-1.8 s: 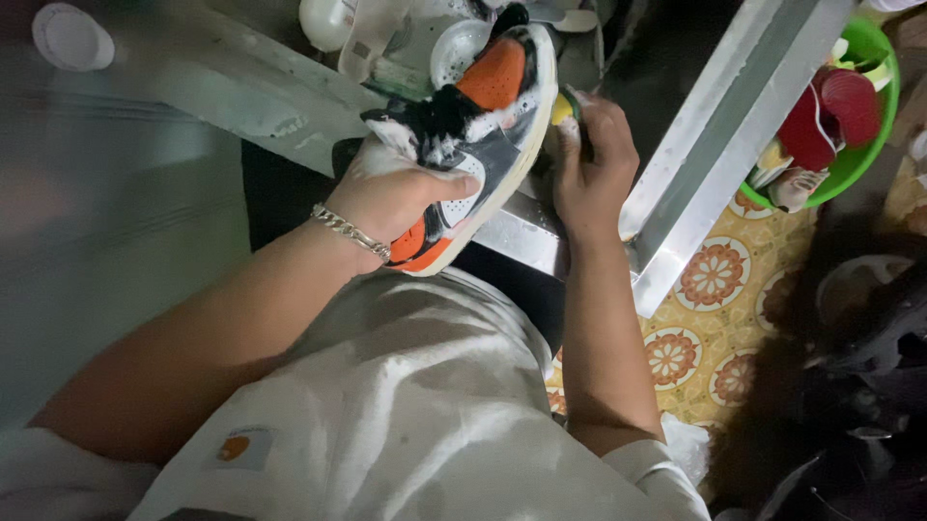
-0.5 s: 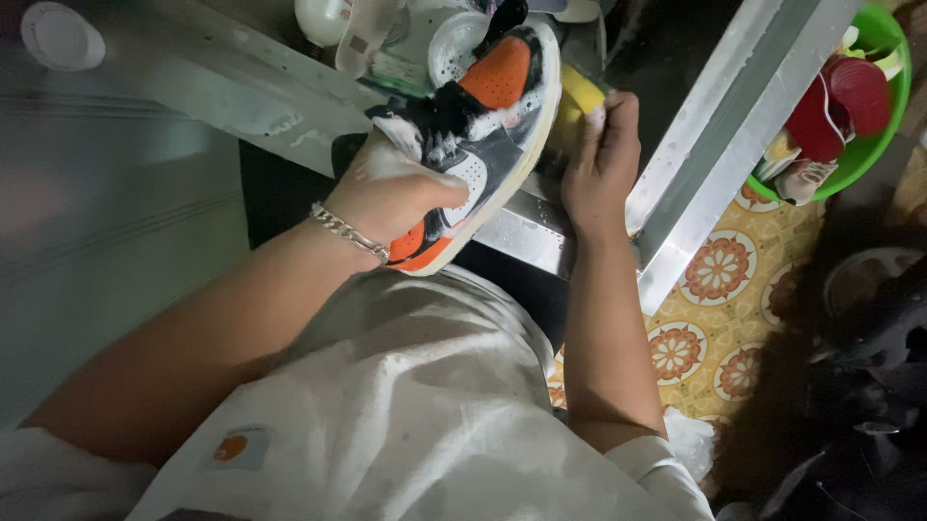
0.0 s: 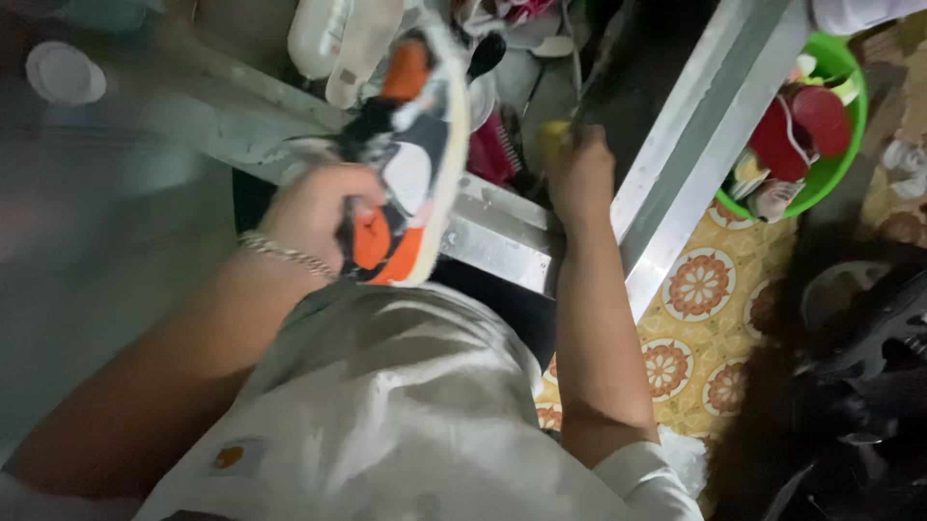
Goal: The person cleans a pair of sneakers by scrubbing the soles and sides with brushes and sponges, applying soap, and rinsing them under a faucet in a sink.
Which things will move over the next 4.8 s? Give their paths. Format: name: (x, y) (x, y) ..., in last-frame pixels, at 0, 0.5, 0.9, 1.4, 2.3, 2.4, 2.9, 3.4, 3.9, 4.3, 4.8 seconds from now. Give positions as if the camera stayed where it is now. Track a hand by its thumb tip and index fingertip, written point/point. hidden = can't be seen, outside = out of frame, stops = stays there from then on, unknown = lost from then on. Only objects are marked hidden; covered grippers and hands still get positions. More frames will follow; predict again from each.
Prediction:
orange and black sneaker: (401, 166) (329, 160) (327, 165) (348, 154) (344, 184) (350, 171) (348, 141) (356, 146) (353, 156) (339, 175) (342, 175)
yellow and green sponge: (556, 137) (522, 158) stops
white toothbrush: (577, 69) (577, 69) (576, 29) outside outside outside (174, 242) (53, 311) (107, 313) (307, 219) (328, 224)
left hand: (383, 208)/(381, 205) (317, 204)/(294, 211) (332, 197)/(318, 211) (371, 183)/(360, 203) (340, 170)/(336, 175) (335, 171)/(318, 184) (356, 221)/(341, 211) (357, 253)/(353, 229) (352, 244)/(346, 230) (351, 235)/(330, 232) (356, 236)/(327, 242)
right hand: (559, 138)/(570, 137) (559, 80)/(565, 84) (569, 76)/(569, 79) (517, 85)/(511, 77) outside outside (457, 233)/(463, 221) (446, 237)/(451, 236) (417, 245)/(429, 257) (449, 215)/(466, 232) (435, 217)/(452, 237)

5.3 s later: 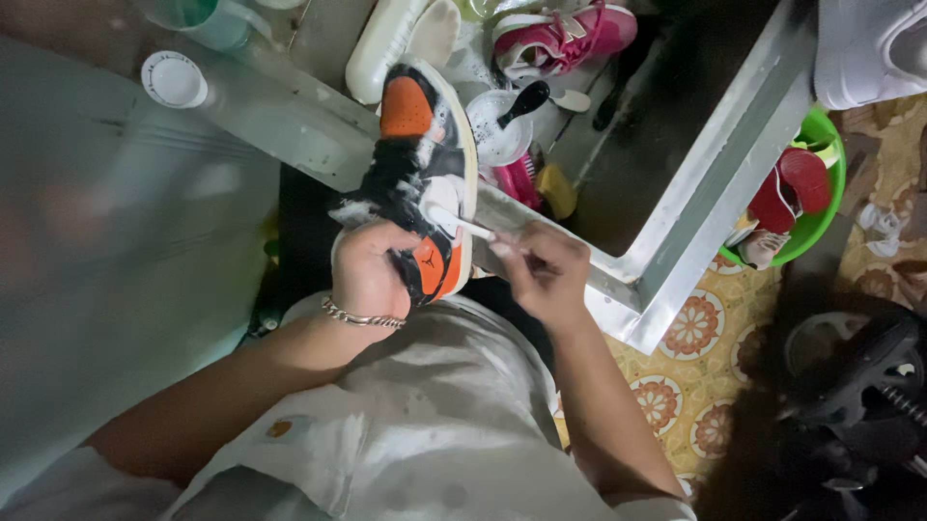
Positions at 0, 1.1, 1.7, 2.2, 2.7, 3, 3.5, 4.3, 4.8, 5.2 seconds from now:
orange and black sneaker: (423, 185) (409, 178) (408, 164) (398, 167) (428, 165) (425, 164) (429, 153) (426, 163) (436, 166) (438, 181)
yellow and green sponge: (556, 190) (556, 190) (556, 190) (556, 190) (556, 190) (556, 190) (556, 190) (541, 189) (578, 153) (491, 122)
white toothbrush: (466, 226) (605, 123) (611, 88) (611, 88) (611, 88) (611, 88) (611, 88) hidden hidden hidden
black scrubbing brush: (523, 104) (523, 104) (523, 110) (577, 125) (500, 164) (495, 176) (476, 207) (589, 139) stops
left hand: (424, 235)/(403, 234) (415, 226)/(392, 235) (416, 238)/(396, 236) (410, 207)/(393, 204) (450, 194)/(425, 182) (431, 194)/(413, 179) (419, 196)/(392, 190) (426, 236)/(418, 248) (407, 145)/(439, 187) (419, 140)/(440, 175)
right hand: (487, 239)/(505, 261) (605, 165)/(608, 153) (509, 115)/(524, 103) (568, 199)/(585, 167) (521, 211)/(537, 189) (515, 210)/(525, 218) (494, 231)/(505, 238) (541, 204)/(547, 183) (569, 154)/(594, 129) (495, 141)/(505, 114)

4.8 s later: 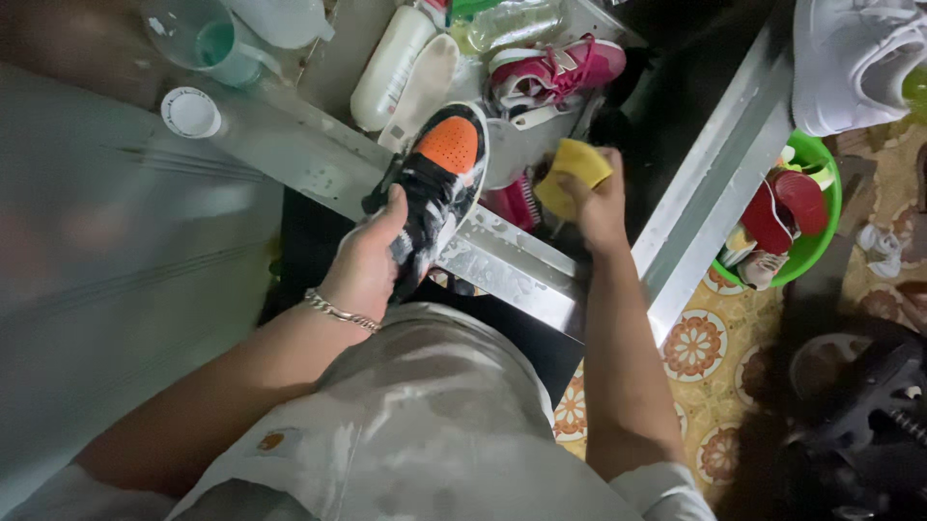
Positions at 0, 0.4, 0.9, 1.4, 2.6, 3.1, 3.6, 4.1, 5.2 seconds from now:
orange and black sneaker: (432, 188) (432, 202) (442, 196) (463, 212) (460, 205) (466, 188) (451, 203) (459, 195) (458, 209)
yellow and green sponge: (571, 177) (490, 149) (562, 147) (522, 154) (503, 188) (438, 256) (501, 193) (473, 226) (488, 219)
left hand: (404, 169)/(434, 208) (414, 165)/(435, 197) (458, 198)/(454, 214) (458, 253)/(453, 250) (414, 172)/(471, 187) (399, 183)/(455, 179) (381, 165)/(452, 170) (396, 130)/(460, 142) (415, 153)/(475, 156)
right hand: (562, 178)/(586, 154) (492, 165)/(501, 140) (582, 146)/(577, 111) (521, 177)/(527, 155) (507, 201)/(503, 200) (443, 268)/(435, 253) (511, 225)/(513, 204) (487, 243)/(490, 214) (490, 246)/(495, 221)

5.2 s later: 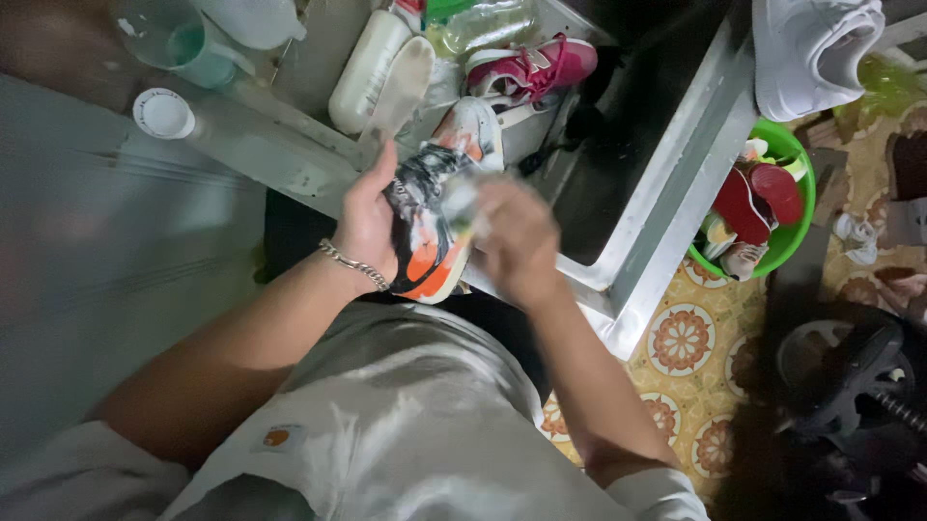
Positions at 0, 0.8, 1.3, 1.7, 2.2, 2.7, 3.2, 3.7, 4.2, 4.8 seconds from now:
orange and black sneaker: (435, 200) (438, 202) (429, 157) (430, 154) (424, 156) (417, 164) (434, 160) (477, 196) (499, 169) (462, 136)
yellow and green sponge: (461, 203) (496, 181) (411, 247) (471, 215) (453, 228) (471, 226) (445, 226) (555, 173) (489, 230) (459, 188)
left hand: (389, 144)/(450, 148) (392, 142)/(453, 150) (380, 147)/(420, 142) (428, 199)/(414, 212) (424, 200)/(406, 216) (451, 263)/(432, 269) (464, 249)/(450, 249) (493, 253)/(486, 243) (499, 253)/(488, 255) (453, 237)/(455, 216)
right hand: (468, 235)/(472, 210) (501, 196)/(502, 197) (442, 258)/(431, 233) (473, 223)/(472, 206) (467, 242)/(460, 210) (465, 241)/(471, 223) (450, 251)/(452, 235) (554, 195)/(565, 177) (510, 250)/(500, 232) (503, 202)/(504, 194)

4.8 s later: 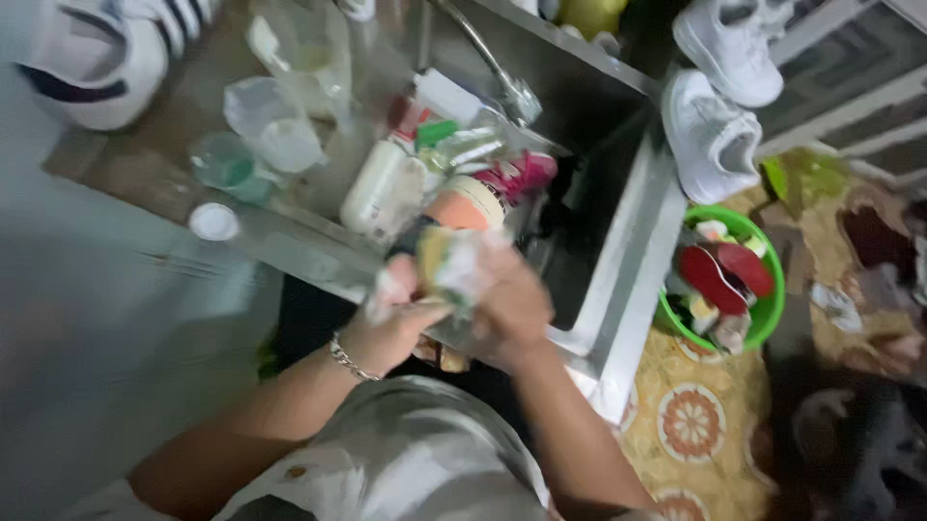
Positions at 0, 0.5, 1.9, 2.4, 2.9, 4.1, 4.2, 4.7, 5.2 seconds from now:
orange and black sneaker: (449, 224) (418, 222) (433, 226) (435, 257) (427, 258) (369, 262) (363, 257) (483, 271) (519, 234)
yellow and green sponge: (449, 269) (432, 254) (404, 274) (479, 218) (495, 231) (467, 252) (439, 260) hidden hidden
left hand: (444, 304)/(445, 287) (415, 257)/(404, 283) (389, 273)/(396, 284) (432, 280)/(420, 300) (421, 272)/(396, 308) (341, 266)/(335, 260) (349, 275)/(345, 275) (465, 315)/(460, 322) (432, 103)/(441, 94)
right hand: (486, 280)/(487, 272) (443, 275)/(446, 251) (405, 306)/(393, 298) (479, 239)/(486, 232) (501, 256)/(506, 236) (463, 271)/(468, 267) (450, 293)/(453, 286) (516, 242)/(534, 215) (521, 223)/(554, 199)

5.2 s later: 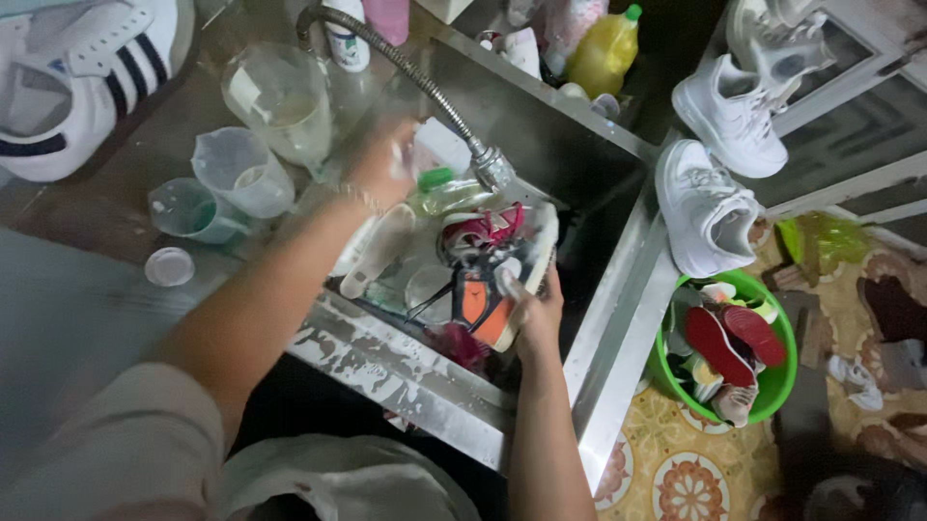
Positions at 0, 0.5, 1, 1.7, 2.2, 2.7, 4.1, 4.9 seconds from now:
orange and black sneaker: (500, 282) (481, 273) (477, 267) (502, 222) (531, 216) (511, 208) (536, 208) (549, 209)
left hand: (411, 145)/(422, 135) (401, 121)/(385, 113) (465, 229)/(457, 224) (492, 208)/(484, 194) (507, 210)/(508, 214) (485, 205)/(482, 191) (491, 206)/(494, 204) (500, 191)/(498, 200)
right hand: (501, 272)/(539, 247) (486, 276)/(499, 247) (490, 255)/(495, 234) (524, 226)/(525, 223) (551, 230)/(555, 229) (521, 213)/(538, 200) (562, 226)/(563, 217) (577, 207)/(585, 213)

